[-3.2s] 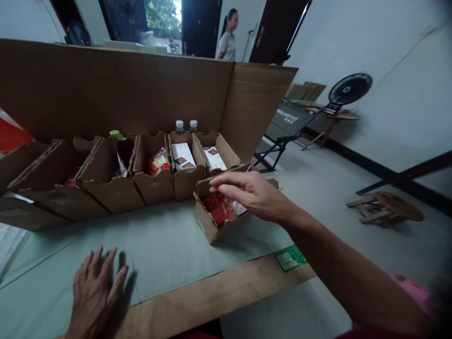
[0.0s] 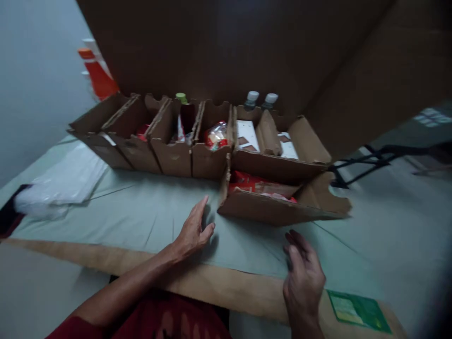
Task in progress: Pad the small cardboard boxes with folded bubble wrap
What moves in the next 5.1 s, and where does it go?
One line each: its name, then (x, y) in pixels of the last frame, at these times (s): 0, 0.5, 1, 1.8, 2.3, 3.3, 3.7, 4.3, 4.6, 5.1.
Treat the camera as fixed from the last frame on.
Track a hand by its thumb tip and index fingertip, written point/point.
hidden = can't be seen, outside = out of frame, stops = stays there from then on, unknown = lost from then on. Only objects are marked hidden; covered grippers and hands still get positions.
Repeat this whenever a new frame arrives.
bubble wrap sheet: hidden hidden (62, 173) (71, 174) (65, 174) (182, 228) (168, 226) (179, 225) (179, 225) (182, 204)
left hand: (211, 223)/(209, 196) (95, 208)/(97, 196) (40, 182)/(50, 180) (60, 187)/(57, 177) (22, 178)/(33, 172) (165, 229)/(170, 216) unknown

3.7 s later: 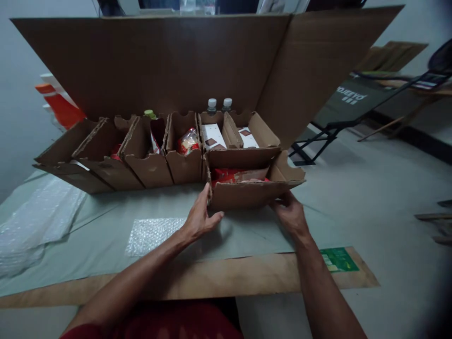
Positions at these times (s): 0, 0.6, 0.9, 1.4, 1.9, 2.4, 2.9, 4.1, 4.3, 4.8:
bubble wrap sheet: (158, 236) (168, 233) (168, 233) (165, 211) (166, 232) (172, 229) (172, 244) (172, 233) stops
right hand: (265, 196)/(269, 188) (169, 244)/(160, 238) (205, 231)/(201, 227) (192, 216)/(187, 216) (174, 239)/(168, 232) (209, 241)/(195, 236) (158, 310)/(154, 293) (177, 252)/(171, 251) (177, 249)/(172, 241) (179, 244)/(174, 235)

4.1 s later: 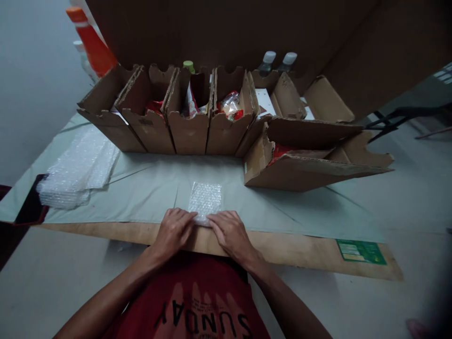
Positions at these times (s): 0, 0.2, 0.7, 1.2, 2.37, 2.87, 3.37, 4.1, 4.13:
small cardboard box with red snack packets: (311, 157) (311, 157) (311, 157) (311, 157) (315, 172) (308, 164) (228, 182) (350, 211) (356, 210)
bubble wrap sheet: (206, 202) (205, 201) (207, 202) (213, 219) hidden hidden (336, 225) stops
left hand: (191, 221)/(199, 214) (192, 209)/(196, 199) (197, 200)/(199, 194) (211, 220)/(214, 215) (272, 174)/(290, 174) (266, 185)/(254, 149) (208, 209)/(203, 197) (306, 283)/(310, 226) (306, 282)/(314, 230)
right hand: (212, 220)/(205, 218) (213, 218)/(208, 210) (214, 214)/(209, 205) (217, 224)/(215, 211) (283, 150)/(281, 149) (362, 191)/(382, 170) (263, 206)/(264, 205) (374, 225)/(379, 213) (373, 231)/(375, 218)

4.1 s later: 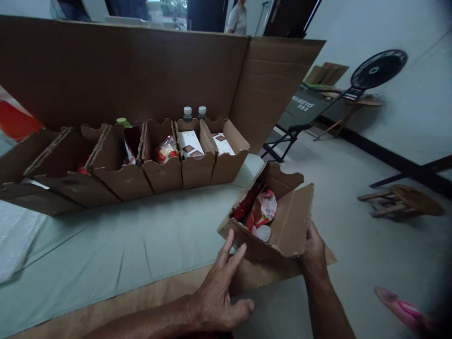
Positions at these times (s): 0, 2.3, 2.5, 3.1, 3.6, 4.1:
small cardboard box with red snack packets: (268, 215) hidden (280, 206) (257, 154) (253, 147) (253, 147)
small cardboard box with white carton: (226, 149) (226, 149) (226, 149) (226, 149) (228, 148) (253, 192)
left hand: (250, 305)/(242, 245) (266, 295)/(256, 234) (241, 284)/(247, 249) (187, 255)/(195, 247) (185, 255)/(193, 247) (180, 258)/(189, 250)

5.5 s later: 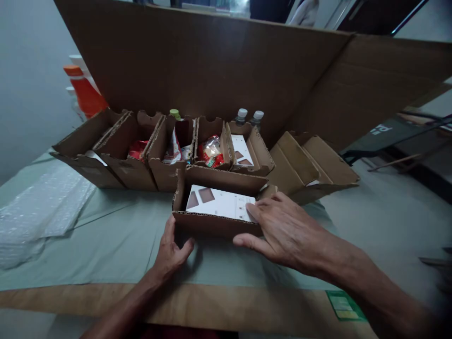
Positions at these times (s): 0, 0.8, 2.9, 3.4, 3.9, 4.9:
small cardboard box with white carton: (222, 204) (214, 205) (199, 200) stops
bubble wrap sheet: hidden hidden outside outside outside (180, 254)
right hand: (230, 237)/(249, 225) (255, 239)/(260, 209) (139, 286)/(134, 270) (119, 283)/(105, 275) (126, 295)/(120, 290) (204, 265)/(196, 257)

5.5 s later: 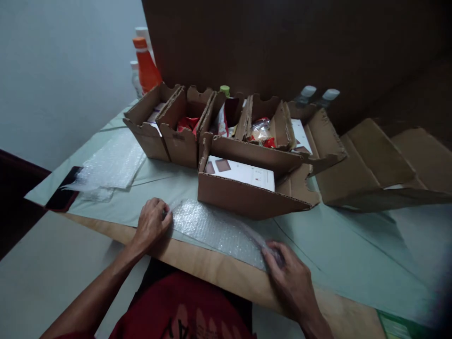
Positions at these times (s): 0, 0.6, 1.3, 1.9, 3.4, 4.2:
bubble wrap sheet: (218, 233) (177, 227) (173, 199) (170, 211) (169, 243) (246, 225)
left hand: (166, 212)/(165, 213) (153, 214)/(165, 193) (168, 220)/(161, 196) (162, 237)/(166, 227) (162, 244)/(169, 232) (190, 262)/(200, 226)
right hand: (265, 250)/(265, 249) (192, 262)/(193, 243) (194, 235)/(181, 224) (184, 227)/(176, 219) (177, 244)/(184, 215) (271, 225)/(269, 210)

